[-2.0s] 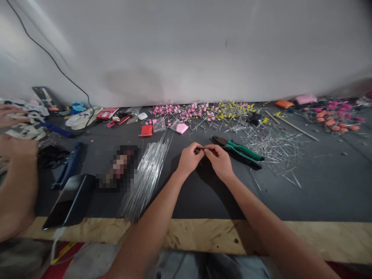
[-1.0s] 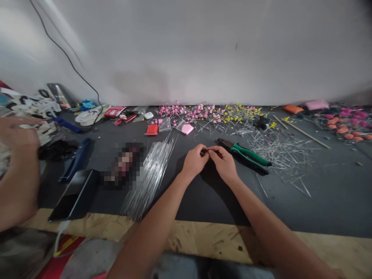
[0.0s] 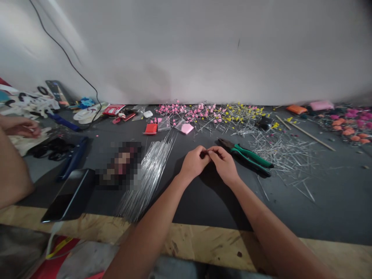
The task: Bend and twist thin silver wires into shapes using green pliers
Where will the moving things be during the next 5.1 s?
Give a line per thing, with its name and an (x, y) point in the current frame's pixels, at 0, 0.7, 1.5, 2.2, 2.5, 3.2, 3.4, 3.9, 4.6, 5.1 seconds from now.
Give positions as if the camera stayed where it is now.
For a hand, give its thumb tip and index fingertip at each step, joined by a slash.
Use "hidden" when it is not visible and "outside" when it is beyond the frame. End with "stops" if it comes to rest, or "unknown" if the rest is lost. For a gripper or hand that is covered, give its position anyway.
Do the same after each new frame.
thin silver wire: (213, 152) (211, 154) (210, 157) (209, 158) (212, 157) (220, 153) (220, 155) (217, 155) stops
right hand: (211, 152)/(207, 152) (215, 149)/(210, 156) (211, 154)/(214, 162) (209, 157)/(213, 164) (212, 157)/(211, 156) (210, 160)/(207, 158) (210, 159)/(205, 157) (209, 157)/(204, 154) stops

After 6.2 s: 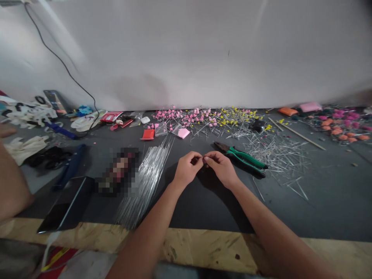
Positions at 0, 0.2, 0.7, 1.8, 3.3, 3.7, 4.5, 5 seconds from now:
left hand: (202, 159)/(203, 160) (202, 160)/(203, 160) (204, 162)/(206, 160) (204, 163)/(206, 162) (204, 165)/(205, 164) (205, 165)/(206, 164) (205, 169)/(204, 169) (205, 165)/(206, 163)

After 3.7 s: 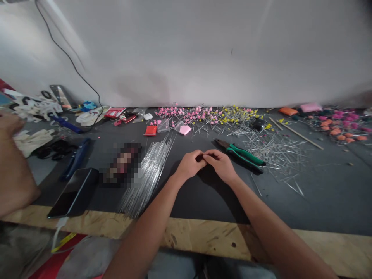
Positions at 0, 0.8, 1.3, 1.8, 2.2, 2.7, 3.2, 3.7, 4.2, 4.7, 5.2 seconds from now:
thin silver wire: (207, 155) (206, 157) (206, 154) (206, 153) (206, 156) (215, 169) (210, 158) (219, 155) (216, 154) (216, 149) (213, 151)
left hand: (205, 160)/(206, 159) (205, 164)/(204, 164) (205, 160)/(206, 158) (203, 158)/(205, 159) (201, 158)/(203, 157) (202, 158)/(204, 156) (202, 159)/(206, 159) (202, 159)/(203, 159) (202, 158)/(203, 157) (206, 160)/(208, 160) (187, 182)/(190, 179)
right hand: (205, 156)/(203, 156) (205, 159)/(204, 159) (205, 156)/(203, 157) (205, 155)/(204, 156) (208, 152)/(205, 157) (207, 156)/(205, 154) (209, 154)/(208, 156) (206, 159)/(206, 156) (206, 158)/(205, 156) (210, 155)/(209, 151) (208, 171)/(206, 159)

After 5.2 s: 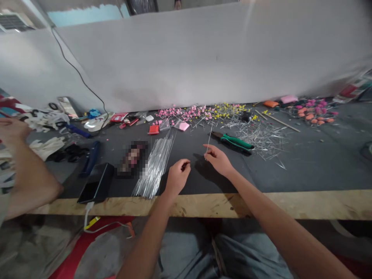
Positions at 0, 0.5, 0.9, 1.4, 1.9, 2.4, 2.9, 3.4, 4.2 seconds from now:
green-handled pliers: (232, 142) (232, 142) (232, 142) (232, 142) (232, 142) (232, 142) (231, 140) (239, 145) (236, 175)
thin silver wire: (209, 139) (206, 147) (198, 158) (201, 156) (206, 158) hidden hidden hidden hidden
long straight silver wire: hidden hidden hidden hidden hidden hidden hidden (163, 154) (193, 159)
left hand: (190, 166)/(192, 163) (159, 164)/(157, 160) (153, 163)/(154, 159) (157, 163)/(155, 167) (153, 162)/(151, 167) (152, 160)/(150, 165) (156, 158)/(155, 161) (165, 157)/(166, 161) (193, 162)/(196, 162)
right hand: (206, 155)/(204, 147) (208, 166)/(204, 160) (208, 171)/(204, 170) (216, 164)/(216, 162) (216, 163)/(216, 162) (229, 150)/(228, 148) (230, 148)/(231, 138) (238, 146)/(237, 150) (242, 183)/(234, 176)

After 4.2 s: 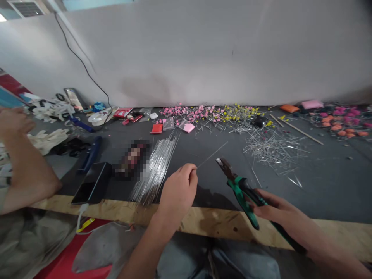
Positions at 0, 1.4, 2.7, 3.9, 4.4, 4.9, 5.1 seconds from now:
green-handled pliers: (244, 195) (244, 204) (246, 210) (245, 209) (247, 209) (243, 208) (243, 207)
long straight silver wire: (195, 169) (192, 179) (203, 187) (207, 181) (208, 182) (205, 185) (205, 184)
left hand: (195, 173)/(199, 173) (194, 180)/(192, 179) (209, 187)/(209, 186) (215, 182)/(215, 181) (219, 182)/(219, 182) stops
right hand: (251, 206)/(241, 192) (255, 225)/(241, 203) (254, 240)/(238, 216) (251, 238)/(237, 213) (253, 239)/(237, 214) (247, 232)/(238, 221) (247, 230)/(237, 220)

